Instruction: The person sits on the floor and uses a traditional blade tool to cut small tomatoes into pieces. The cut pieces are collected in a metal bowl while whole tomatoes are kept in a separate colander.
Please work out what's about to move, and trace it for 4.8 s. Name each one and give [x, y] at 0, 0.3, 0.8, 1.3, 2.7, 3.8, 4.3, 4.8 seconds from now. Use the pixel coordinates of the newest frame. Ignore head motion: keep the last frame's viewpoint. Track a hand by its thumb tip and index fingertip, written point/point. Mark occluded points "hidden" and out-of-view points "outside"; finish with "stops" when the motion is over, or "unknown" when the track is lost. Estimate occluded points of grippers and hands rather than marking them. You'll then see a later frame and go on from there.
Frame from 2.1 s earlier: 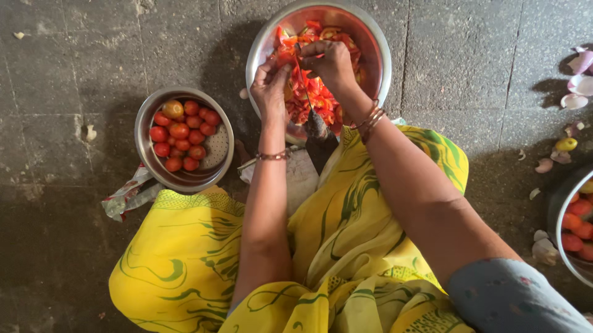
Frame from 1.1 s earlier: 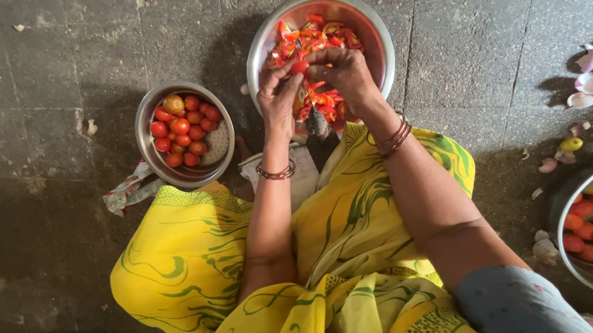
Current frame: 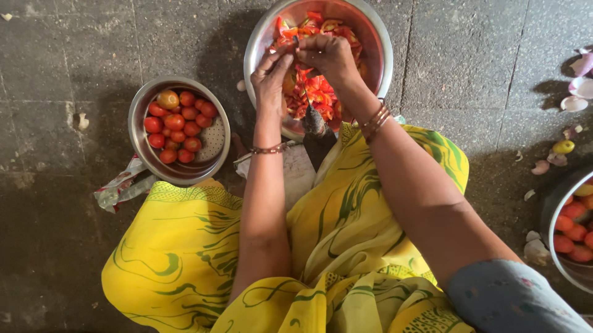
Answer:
red-orange tomato: hidden hidden hidden hidden [303, 68] [289, 59] [286, 66] [297, 55]
left hand: [291, 56]/[286, 48] [295, 73]/[289, 64] [292, 56]/[289, 49] [294, 68]/[289, 61] [293, 75]/[289, 56] [274, 59]/[271, 51] [273, 76]/[277, 58] [303, 65]/[286, 40]
right hand: [299, 51]/[296, 45] [306, 67]/[303, 60] [302, 48]/[300, 43] [305, 69]/[306, 64] [312, 74]/[308, 54] [308, 48]/[309, 35] [315, 55]/[317, 62] [313, 50]/[311, 48]

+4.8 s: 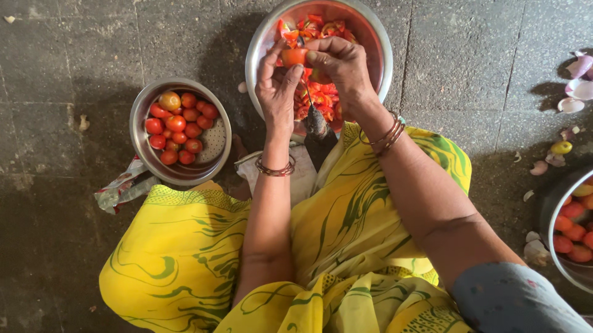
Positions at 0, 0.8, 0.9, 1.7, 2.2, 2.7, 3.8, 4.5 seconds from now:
left hand: [299, 67]/[283, 43] [299, 74]/[287, 56] [296, 68]/[284, 51] [290, 62]/[281, 49] [300, 71]/[293, 57] [293, 67]/[285, 57] [296, 60]/[290, 52] [300, 61]/[293, 55]

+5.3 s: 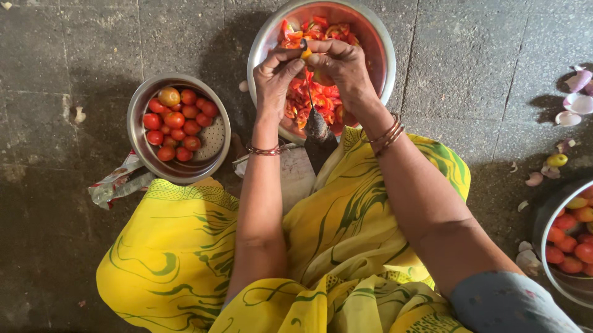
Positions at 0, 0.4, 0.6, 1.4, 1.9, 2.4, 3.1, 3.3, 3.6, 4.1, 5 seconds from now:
red tomato half: hidden hidden hidden [324, 61] [302, 66] [295, 55] [299, 68] [302, 58] [297, 53] [304, 56] [308, 64]
left hand: [300, 65]/[298, 54] [297, 71]/[294, 60] [303, 69]/[297, 56] [288, 68]/[285, 68] [299, 79]/[290, 62] [298, 63]/[288, 49] [301, 76]/[290, 62] [304, 68]/[294, 52] [300, 60]/[290, 51] [306, 67]/[296, 55] [309, 77]/[301, 66]
right hand: [313, 57]/[308, 50] [313, 73]/[313, 63] [310, 66]/[309, 61] [333, 36]/[320, 39] [317, 63]/[315, 54] [313, 54]/[310, 50] [312, 68]/[309, 63] [320, 61]/[317, 54] [312, 52]/[311, 49] [321, 59]/[317, 49] [322, 67]/[317, 60]

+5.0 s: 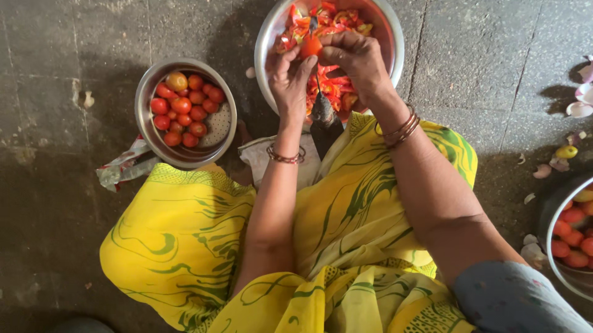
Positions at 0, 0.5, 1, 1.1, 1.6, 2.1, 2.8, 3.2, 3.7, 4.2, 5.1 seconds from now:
red tomato half: [310, 46] [307, 35] [318, 36] [318, 30] [307, 41] [315, 31] [323, 34] [318, 28] hidden hidden hidden
left hand: [312, 60]/[303, 48] [307, 42]/[301, 33] [319, 49]/[312, 36] [317, 45]/[310, 31] [308, 54]/[303, 45] [311, 41]/[308, 32] [318, 47]/[314, 41] [313, 37]/[311, 29] [275, 56]/[272, 51] [220, 110]/[204, 109] [246, 92]/[235, 97]
right hand: [325, 49]/[320, 43] [319, 33]/[318, 28] [331, 38]/[325, 31] [329, 34]/[323, 26] [326, 39]/[325, 27] [324, 35]/[321, 30] [329, 38]/[326, 29] [325, 30]/[323, 26] outside [552, 3]/[533, 3] [430, 9]/[429, 4]

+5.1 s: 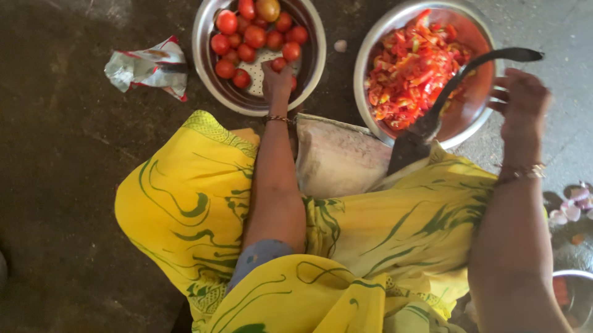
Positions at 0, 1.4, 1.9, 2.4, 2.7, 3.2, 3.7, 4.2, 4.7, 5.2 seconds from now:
round red tomato: [279, 65] [430, 46] [442, 73] [457, 57] [456, 53] [415, 42] [418, 53] [436, 50] [409, 42] [432, 44]
small red tomato: [290, 82] [403, 78] [404, 95] [420, 86] [415, 85] [406, 84] [398, 83] hidden hidden hidden
left hand: [290, 65]/[274, 64] [418, 49]/[420, 39] [430, 57]/[426, 71] [445, 68]/[445, 39] [443, 66]/[443, 33] [409, 42]/[405, 24] [410, 62]/[412, 36] [432, 62]/[428, 36] [398, 52]/[393, 37] [426, 55]/[424, 36]
right hand: [508, 79]/[508, 74] [509, 73]/[510, 61] [446, 90]/[454, 52] [467, 68]/[468, 46] [466, 64]/[469, 40] [433, 43]/[437, 29] [461, 63]/[459, 58] [449, 60]/[450, 53] [429, 56]/[429, 50] [446, 54]/[446, 48]

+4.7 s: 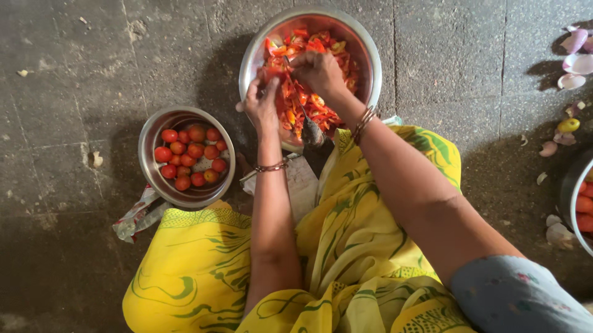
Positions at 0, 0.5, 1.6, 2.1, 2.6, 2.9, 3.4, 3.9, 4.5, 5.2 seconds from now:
round red tomato: [274, 69] [278, 67] [285, 78] [277, 75] [281, 67] [280, 70] [284, 63] [288, 74] [281, 70] [282, 66]
left hand: [276, 79]/[266, 71] [281, 78]/[270, 65] [286, 89]/[277, 78] [279, 81]/[272, 74] [284, 77]/[275, 68] [281, 81]/[275, 72] [281, 75]/[275, 66] [287, 84]/[280, 78] [279, 72]/[277, 67] [279, 73]/[276, 64]

